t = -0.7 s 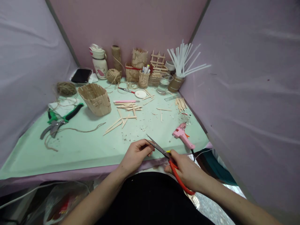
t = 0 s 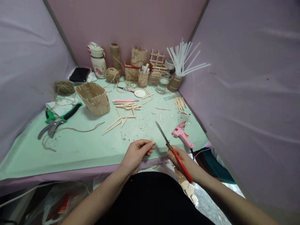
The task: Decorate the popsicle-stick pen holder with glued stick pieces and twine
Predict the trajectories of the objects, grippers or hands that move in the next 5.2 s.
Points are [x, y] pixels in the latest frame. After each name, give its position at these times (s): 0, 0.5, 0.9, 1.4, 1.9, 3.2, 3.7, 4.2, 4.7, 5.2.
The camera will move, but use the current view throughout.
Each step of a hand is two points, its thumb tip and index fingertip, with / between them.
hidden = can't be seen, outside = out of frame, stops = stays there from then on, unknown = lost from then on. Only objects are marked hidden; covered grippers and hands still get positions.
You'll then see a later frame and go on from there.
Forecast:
red and yellow scissors: [171, 148] [171, 139] [168, 141] [161, 152] [161, 153] [167, 156] [175, 141] [170, 143] [164, 151] [165, 153]
small popsicle-stick piece: [154, 144] [156, 146] [153, 145] [148, 142] [148, 143] [152, 146] [153, 146] [153, 146] [149, 145] [150, 146]
left hand: [156, 142]/[155, 145] [157, 147]/[157, 148] [154, 145]/[154, 147] [149, 140]/[149, 142] [150, 141]/[149, 142] [153, 146]/[153, 147] [156, 145]/[154, 147] [155, 145]/[153, 146] [149, 144]/[149, 143] [150, 145]/[150, 144]
right hand: [164, 152]/[172, 157] [157, 141]/[167, 142] [159, 150]/[166, 148] [155, 161]/[162, 156] [155, 159]/[162, 159] [162, 161]/[171, 162] [160, 148]/[165, 148] [155, 148]/[159, 143] [159, 163]/[168, 155] [160, 159]/[169, 157]

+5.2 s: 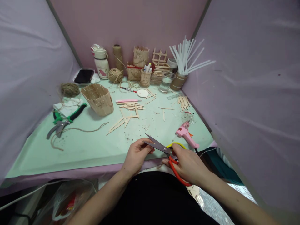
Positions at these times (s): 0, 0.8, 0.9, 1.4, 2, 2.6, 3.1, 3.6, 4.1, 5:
red and yellow scissors: [169, 153] [172, 141] [173, 142] [174, 139] [165, 150] [165, 151] [168, 149] [168, 152] [170, 152] [174, 144]
left hand: [154, 144]/[153, 144] [160, 147]/[158, 147] [160, 147]/[158, 147] [158, 143]/[157, 145] [151, 140]/[151, 140] [152, 141]/[152, 141] [153, 141]/[151, 141] [154, 144]/[153, 144] [155, 145]/[155, 145] [157, 144]/[155, 145]
right hand: [164, 159]/[173, 157] [158, 147]/[161, 146] [157, 147]/[162, 146] [158, 145]/[162, 141] [160, 161]/[168, 154] [160, 157]/[170, 157] [163, 159]/[172, 154] [164, 163]/[173, 157] [166, 158]/[175, 158] [159, 151]/[158, 145]

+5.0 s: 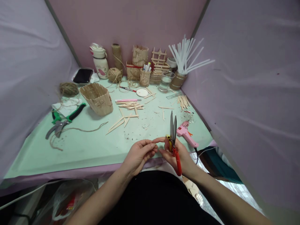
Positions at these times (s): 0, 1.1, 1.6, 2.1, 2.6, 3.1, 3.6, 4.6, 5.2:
red and yellow scissors: [173, 144] [167, 151] [169, 152] [164, 151] [163, 150] [164, 151] [168, 146] [170, 137] [155, 117]
small popsicle-stick piece: [156, 144] [152, 146] [154, 146] [151, 143] [150, 143] [151, 144] [154, 142] [153, 140] [138, 137]
left hand: [156, 144]/[155, 145] [152, 143]/[151, 144] [155, 145]/[154, 145] [150, 140]/[149, 140] [151, 140]/[150, 140] [151, 141]/[150, 141] [152, 141]/[151, 141] [151, 139]/[153, 142] [138, 134]/[137, 136]
right hand: [159, 150]/[157, 144] [162, 162]/[172, 156] [163, 158]/[174, 159] [160, 160]/[168, 156] [159, 157]/[167, 156] [159, 158]/[169, 157] [162, 152]/[170, 155] [153, 141]/[158, 140] [158, 128]/[158, 125]

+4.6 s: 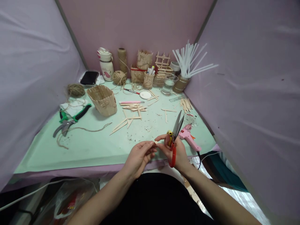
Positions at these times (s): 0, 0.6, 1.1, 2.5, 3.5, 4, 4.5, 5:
red and yellow scissors: [173, 139] [159, 119] [159, 106] [152, 107] stops
small popsicle-stick piece: [156, 142] [141, 138] [136, 134] [141, 139] [128, 134] [123, 135] stops
pink hot glue gun: [188, 136] [188, 136] [188, 136] [188, 136] [168, 132] [149, 143] stops
left hand: [154, 141]/[156, 144] [141, 135]/[141, 137] [135, 131]/[135, 133] [140, 137]/[141, 139] [129, 133]/[129, 133] [125, 134]/[125, 135] stops
right hand: [156, 143]/[161, 141] [160, 130]/[161, 127] [159, 110]/[161, 107] [148, 138]/[143, 132] [172, 138]/[163, 141] [155, 151]/[149, 150] stops

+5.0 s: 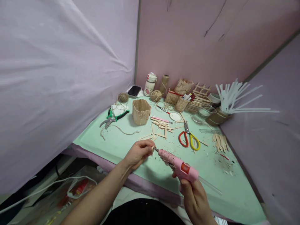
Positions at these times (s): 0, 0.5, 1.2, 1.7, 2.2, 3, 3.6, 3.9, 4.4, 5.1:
small popsicle-stick piece: [153, 148] [153, 146] [143, 135] [136, 127] [130, 112] [134, 112] [134, 111] [133, 112] [135, 115] [135, 115]
pink hot glue gun: [180, 166] [183, 169] [209, 171] stops
popsicle-stick pen holder: [141, 112] [141, 112] [141, 112] [141, 112] [140, 116] [139, 121] [137, 121] [138, 120] [139, 123] [139, 124]
left hand: [155, 149]/[154, 148] [156, 147]/[153, 147] [144, 135]/[141, 135] [138, 127]/[136, 127] [130, 114]/[130, 113] [132, 110]/[134, 113] [131, 110]/[135, 114] [126, 104]/[123, 99] [136, 113]/[135, 111] [136, 114]/[134, 113]
right hand: [182, 177]/[173, 173] [186, 181]/[178, 176] [196, 148]/[201, 129] [148, 118]/[148, 97] [140, 113]/[146, 102] [138, 117]/[138, 117] [136, 118]/[136, 117] [138, 117]/[139, 115] [139, 118]/[142, 114] [138, 120]/[141, 115]

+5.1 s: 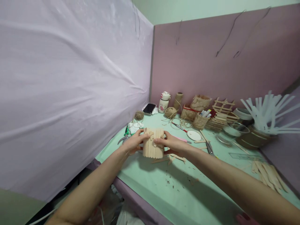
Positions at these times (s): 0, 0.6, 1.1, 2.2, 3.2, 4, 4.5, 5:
popsicle-stick pen holder: [154, 143] [154, 142] [154, 140] [160, 128] stops
cut length of twine: [143, 147] [143, 147] [143, 147] [143, 147] [143, 146] [134, 146] [145, 149] [143, 149]
left hand: [151, 134]/[149, 131] [150, 131]/[149, 128] [152, 131]/[148, 126] [160, 136]/[151, 114] [147, 130]/[147, 130] [150, 146]/[151, 148] [154, 142]/[151, 131] [158, 137]/[153, 117]
right hand: [153, 139]/[157, 133] [154, 138]/[158, 131] [154, 137]/[158, 130] [165, 137]/[170, 114] outside/[202, 216] [156, 151]/[155, 155] [157, 143]/[157, 146] [156, 144]/[156, 145]

